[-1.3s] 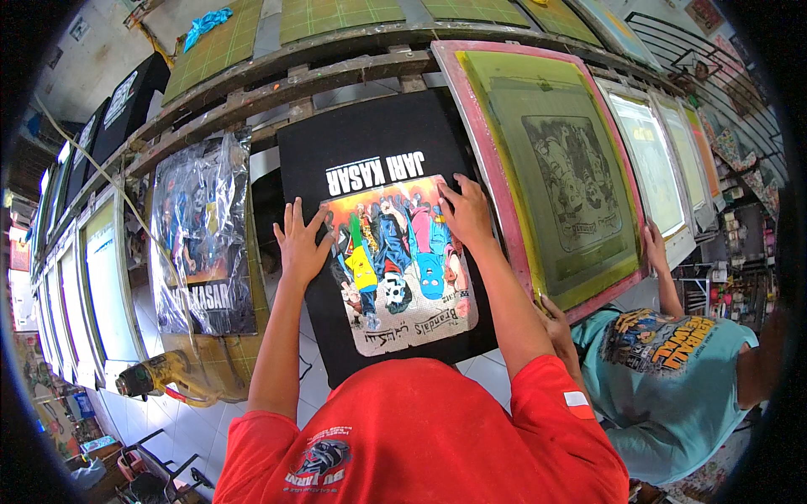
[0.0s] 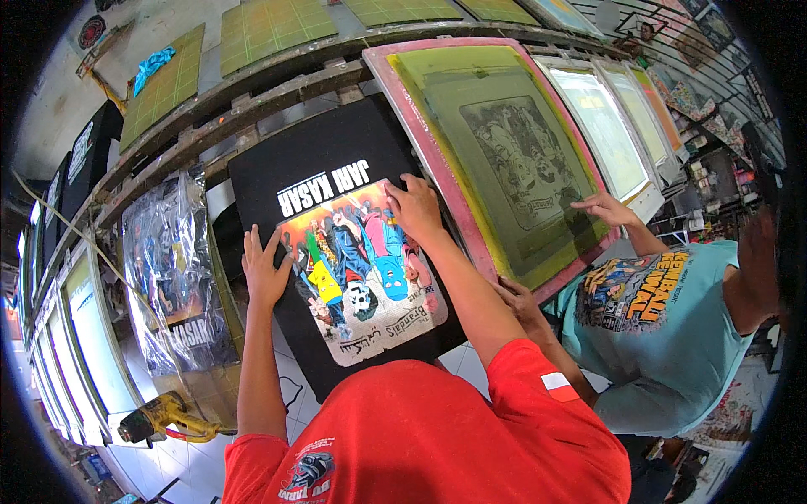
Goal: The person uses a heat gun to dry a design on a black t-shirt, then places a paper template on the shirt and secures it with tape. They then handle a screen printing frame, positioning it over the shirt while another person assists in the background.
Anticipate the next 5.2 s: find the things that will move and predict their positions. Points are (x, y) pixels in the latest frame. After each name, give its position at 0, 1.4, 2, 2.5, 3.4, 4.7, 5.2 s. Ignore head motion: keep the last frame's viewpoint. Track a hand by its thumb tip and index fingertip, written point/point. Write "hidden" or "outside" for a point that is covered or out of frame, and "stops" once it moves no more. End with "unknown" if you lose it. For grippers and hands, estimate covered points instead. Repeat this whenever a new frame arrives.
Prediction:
left hand: (290, 256)/(278, 230) (290, 255)/(277, 230) (291, 254)/(279, 229) (290, 253)/(279, 229) (292, 253)/(278, 227) (341, 336)/(319, 314) (351, 439)/(333, 429)
right hand: (391, 200)/(390, 184) (391, 199)/(393, 185) (394, 197)/(397, 182) (394, 198)/(397, 181) (394, 197)/(397, 181) (406, 277)/(396, 256) (323, 377)/(300, 372)

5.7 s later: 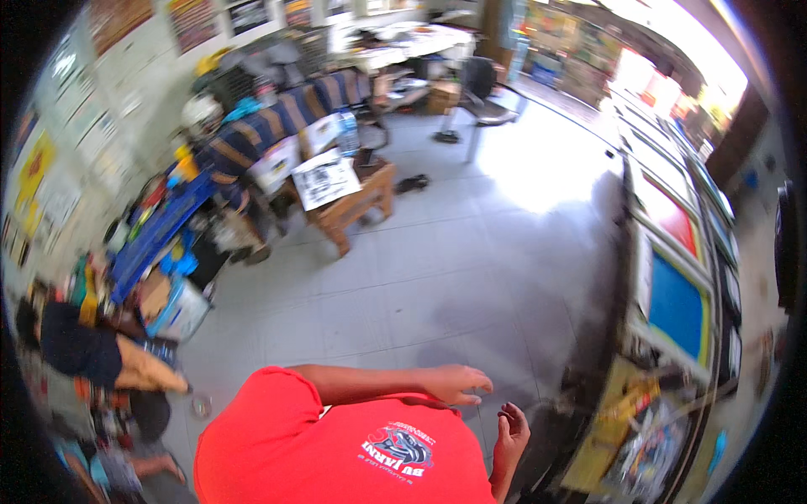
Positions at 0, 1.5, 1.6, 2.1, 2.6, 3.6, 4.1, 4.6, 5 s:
roll of clear tape: hidden hidden hidden (154, 178) (154, 178) (158, 177) (119, 220) (140, 277) (156, 345)
left hand: (477, 405)/(490, 393) (278, 380)/(276, 387) (244, 345)/(242, 350) (237, 371)/(240, 382) (217, 349)/(221, 354) (167, 286)/(167, 292) (124, 234)/(125, 240) (155, 301)/(154, 305) (183, 365)/(187, 370)
right hand: (504, 419)/(510, 406) (272, 274)/(268, 272) (262, 269)/(259, 267) (214, 228)/(212, 228) (168, 240)/(167, 240) (160, 182)/(165, 179) (125, 232)/(129, 238) (148, 291)/(145, 299) (164, 358)/(164, 364)

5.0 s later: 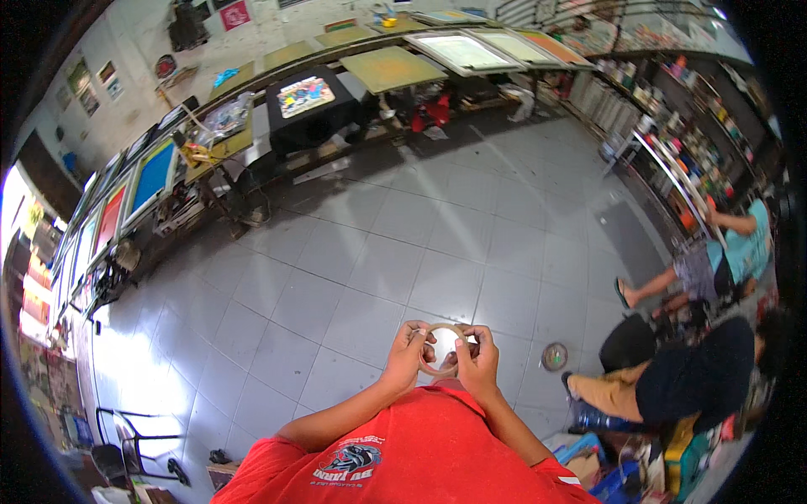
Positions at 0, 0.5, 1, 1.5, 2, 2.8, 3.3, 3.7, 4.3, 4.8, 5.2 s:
roll of clear tape: (444, 350) (378, 258) (336, 168) (330, 114) (321, 95) (299, 84) (296, 82) (296, 85) (306, 83) (306, 81) (304, 64)
left hand: (423, 328)/(428, 325) (367, 256)/(372, 256) (337, 168)/(340, 171) (326, 119)/(328, 122) (318, 99)/(320, 101) (300, 88)/(301, 89) (295, 86)/(296, 87) (294, 87)/(296, 89) (300, 84)/(306, 86) (311, 84)/(308, 86) (307, 65)/(301, 68)
right hand: (456, 343)/(463, 336) (395, 250)/(392, 245) (355, 162)/(356, 161) (342, 112)/(341, 110) (334, 92)/(331, 89) (310, 80)/(309, 78) (305, 77)/(304, 76) (305, 81)/(305, 81) (319, 76)/(319, 79) (323, 75)/(325, 75) (323, 56)/(326, 55)

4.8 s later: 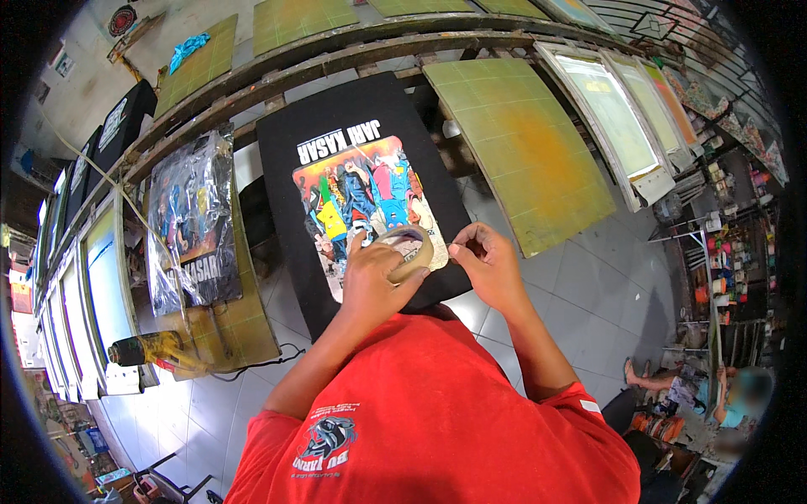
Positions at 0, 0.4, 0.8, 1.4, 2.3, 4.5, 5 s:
roll of clear tape: (403, 253) (420, 252) (474, 273) (600, 242) (527, 185) stops
colorful printed paper template: (366, 208) (366, 208) (366, 208) (366, 208) (369, 216) (372, 223) (370, 226)
strip of clear tape: hidden (476, 263) (579, 375) (571, 291) (561, 240) (482, 213) (479, 200)
left hand: (422, 277)/(405, 267) (441, 281)/(412, 274) (542, 316)/(477, 328) (589, 221)/(565, 218) (409, 179)/(392, 146) (389, 184)/(371, 154) (395, 194)/(377, 156)
right hand: (453, 248)/(458, 248) (499, 261)/(506, 255) (625, 380)/(659, 367) (721, 247)/(722, 265) (584, 229)/(590, 227) (495, 198)/(501, 195) (489, 187)/(493, 185)

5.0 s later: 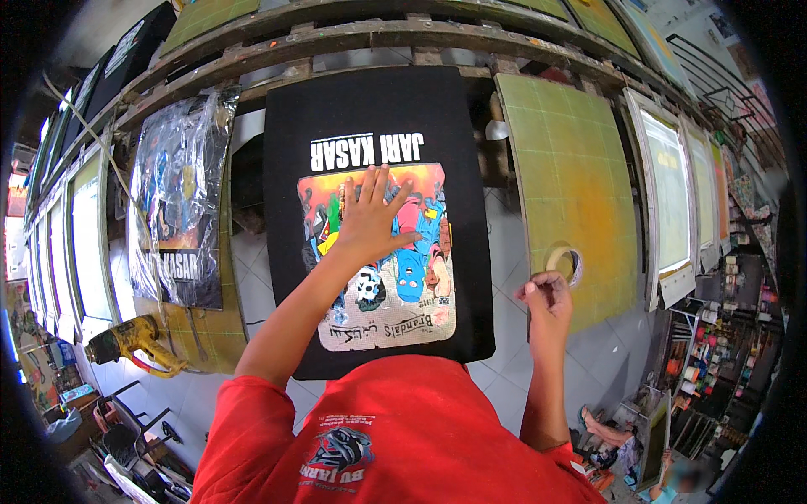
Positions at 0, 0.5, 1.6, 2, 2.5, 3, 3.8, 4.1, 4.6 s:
strip of clear tape: (512, 295) (488, 202) (472, 189) (475, 190) (466, 179) (455, 171) (449, 173) stops
right hand: (529, 285)/(534, 283) (501, 198)/(508, 198) (488, 183)/(492, 184) (490, 184)/(494, 186) (481, 174)/(487, 176) (470, 165)/(476, 167) (452, 170)/(464, 171) (451, 169)/(464, 171) (454, 171)/(477, 163)

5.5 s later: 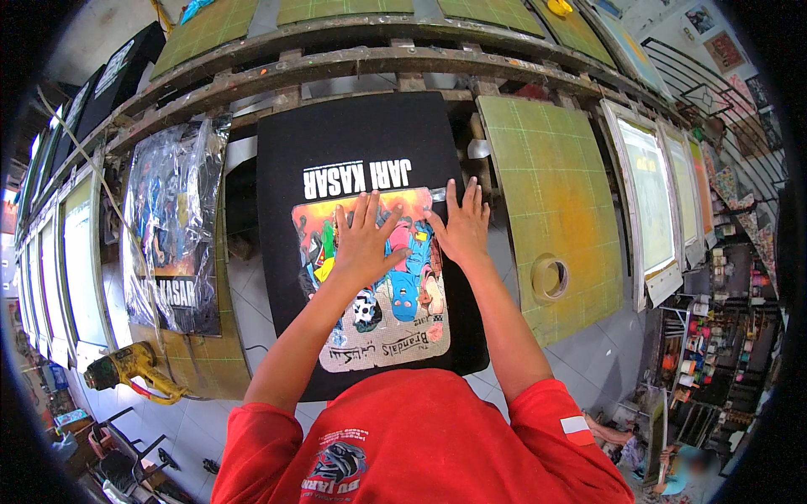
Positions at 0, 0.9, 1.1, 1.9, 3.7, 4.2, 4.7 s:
roll of clear tape: (550, 277) (550, 277) (554, 277) (521, 296) outside (626, 325) (565, 301)
left hand: (407, 249)/(399, 207) (392, 242)/(382, 206) (394, 241)/(383, 205) (432, 327)/(433, 280) outside (594, 342)/(591, 345) (565, 321)/(566, 300)
right hand: (427, 213)/(456, 181) (473, 251)/(496, 217) (516, 281)/(543, 254) (523, 315)/(528, 304) outside outside (621, 396)/(626, 394)

